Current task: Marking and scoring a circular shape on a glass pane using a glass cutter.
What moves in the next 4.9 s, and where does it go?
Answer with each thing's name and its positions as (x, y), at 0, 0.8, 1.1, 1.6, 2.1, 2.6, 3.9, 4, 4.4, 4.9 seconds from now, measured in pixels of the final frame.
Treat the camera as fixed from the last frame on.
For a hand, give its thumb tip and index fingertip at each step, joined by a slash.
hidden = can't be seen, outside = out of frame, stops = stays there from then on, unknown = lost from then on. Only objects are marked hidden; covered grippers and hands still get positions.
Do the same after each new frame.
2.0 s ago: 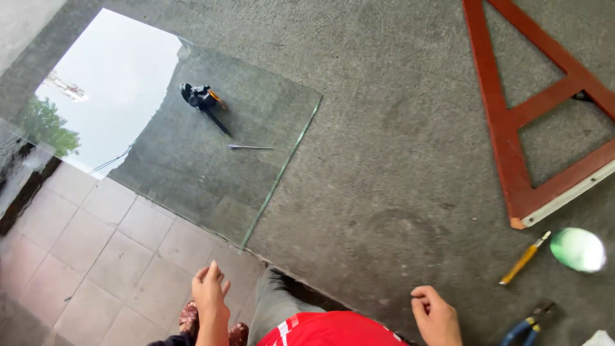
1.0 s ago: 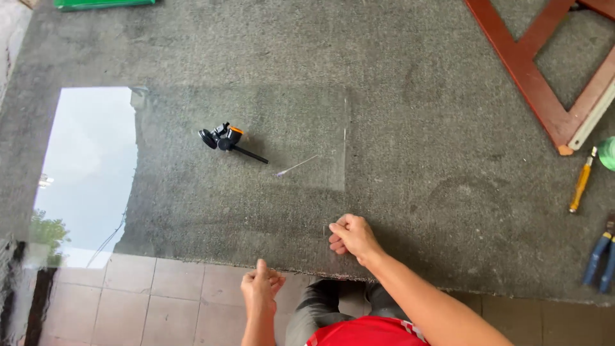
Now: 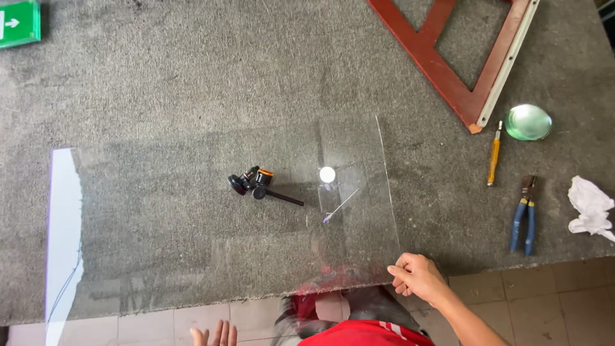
black circle glass cutter with amber cup: (258, 185) (258, 185) (258, 185) (260, 173) (265, 181) (336, 205) (374, 142) (375, 144) (377, 141) (378, 137)
thin metal swab with purple tip: (341, 205) (338, 198) (353, 175) (443, 179) (362, 223) (367, 256) stops
left hand: (194, 324)/(208, 326) (206, 310)/(229, 316) (228, 291)/(198, 292) (254, 191)/(245, 155) (261, 193)/(256, 178) (333, 211)/(330, 191) (365, 158)/(360, 120) (360, 158)/(359, 120) (372, 149)/(354, 124) (370, 145)/(356, 120)
right hand: (390, 268)/(398, 276) (349, 186)/(352, 185) (366, 182)/(369, 184) (449, 196)/(449, 192) (381, 222)/(379, 216) (371, 206)/(368, 210) (408, 138)/(406, 140) (409, 138)/(408, 139) (417, 128)/(413, 134) (418, 127)/(418, 129)

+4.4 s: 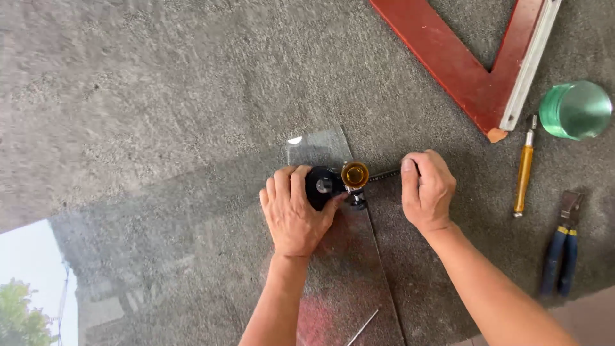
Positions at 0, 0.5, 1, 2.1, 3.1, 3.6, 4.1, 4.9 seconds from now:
black circle glass cutter with amber cup: (349, 182) (350, 176) (351, 171) (354, 167) (353, 166) (353, 166) (354, 166) (357, 168)
left hand: (344, 199)/(309, 168) (339, 193)/(310, 161) (337, 189)/(311, 158) (343, 183)/(309, 150) stops
right hand: (407, 159)/(402, 163) (410, 160)/(408, 156) (413, 156)/(411, 150) (408, 156)/(413, 144) (407, 156)/(412, 143) (406, 155)/(410, 140) (409, 155)/(411, 143) (415, 157)/(413, 147)

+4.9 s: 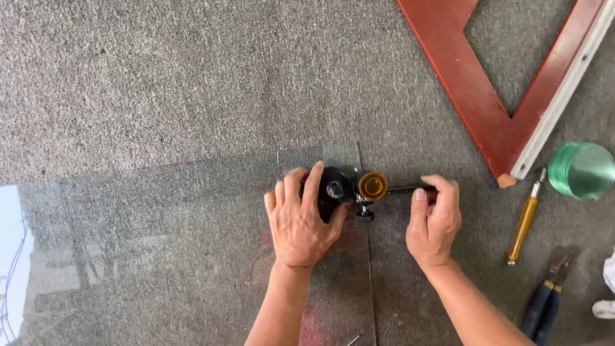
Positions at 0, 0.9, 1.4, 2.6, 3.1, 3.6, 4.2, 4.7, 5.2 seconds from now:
black circle glass cutter with amber cup: (363, 191) (358, 194) (360, 193) (338, 157) (345, 162) (359, 191) (341, 189) (346, 195) (350, 189)
left hand: (345, 207)/(320, 164) (338, 206)/(315, 166) (343, 202)/(316, 163) (339, 191)/(317, 160) (340, 193)/(315, 162) (336, 197)/(316, 163) stops
right hand: (425, 191)/(424, 180) (425, 195)/(423, 186) (426, 193)/(424, 185) (336, 83)/(330, 74) (373, 87)/(368, 84) (415, 196)/(415, 194) (323, 193)/(332, 175) (326, 169)/(348, 178) (333, 156)/(348, 163)

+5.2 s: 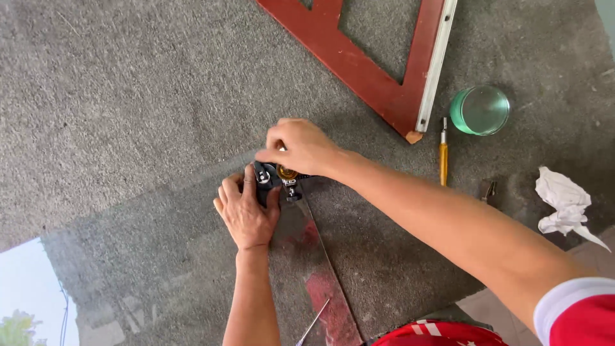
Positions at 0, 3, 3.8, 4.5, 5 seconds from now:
black circle glass cutter with amber cup: (283, 178) hidden hidden (269, 172) (269, 172)
thin metal swab with purple tip: (314, 321) outside hidden hidden (447, 284)
left hand: (279, 189)/(251, 167) outside outside/(602, 100) outside outside
right hand: (252, 155)/(273, 157) outside (542, 177)/(537, 185) unknown

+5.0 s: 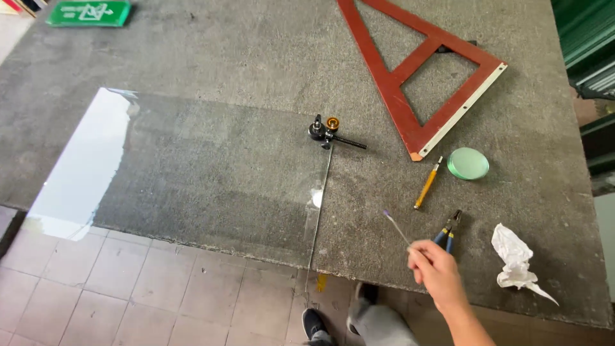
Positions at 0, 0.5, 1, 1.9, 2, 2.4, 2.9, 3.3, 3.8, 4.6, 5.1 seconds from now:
black circle glass cutter with amber cup: (328, 133) (328, 133) (328, 133) (328, 133) (328, 133) (328, 133) (328, 133) (328, 133) (328, 133) (324, 137) (322, 121)
thin metal swab with purple tip: (398, 229) (300, 155) (301, 135) (292, 160) (292, 139) (340, 133) (337, 127) (300, 127) (275, 156) (257, 155) (257, 155)
left hand: (289, 328)/(281, 312) (255, 248)/(239, 236) (231, 163)/(208, 158) (232, 153)/(206, 151) (233, 154)/(206, 151) (234, 155)/(206, 152) (235, 154)/(207, 152) (235, 155)/(207, 152) (236, 153)/(208, 151) (233, 129)/(209, 123) (239, 128)/(214, 120)
right hand: (413, 252)/(411, 259) (309, 170)/(305, 173) (297, 152)/(295, 156) (305, 171)/(302, 176) (310, 144)/(306, 152) (357, 129)/(354, 136) (356, 128)/(353, 133) (309, 143)/(305, 147) (278, 172)/(275, 173) (347, 141)/(351, 141) (342, 102)/(344, 92)

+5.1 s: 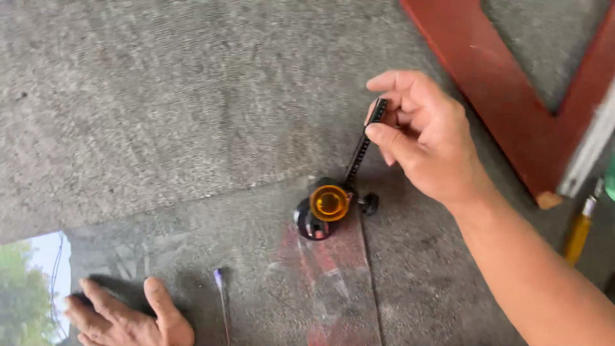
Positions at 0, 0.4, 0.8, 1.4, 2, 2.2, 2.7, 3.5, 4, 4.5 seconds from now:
black circle glass cutter with amber cup: (335, 198) (328, 193) (310, 200) (277, 253) (280, 255) (277, 235) (289, 260) (366, 194) (333, 235) (301, 226)
left hand: (150, 280)/(79, 285) (147, 288)/(76, 288) (147, 285)/(76, 287) (147, 280)/(80, 283) (148, 279)/(78, 284) (147, 280)/(78, 283) (148, 281)/(76, 287) (143, 297)/(70, 296) (144, 293)/(67, 295) (149, 285)/(68, 290)
right hand: (369, 131)/(369, 99) (293, 103)/(286, 81) (233, 128)/(227, 117) (231, 297)/(223, 279) (237, 291)/(239, 277) (265, 294)/(268, 305) (271, 290)/(259, 286) (408, 159)/(423, 136) (349, 283)/(374, 312) (266, 267)/(273, 306)

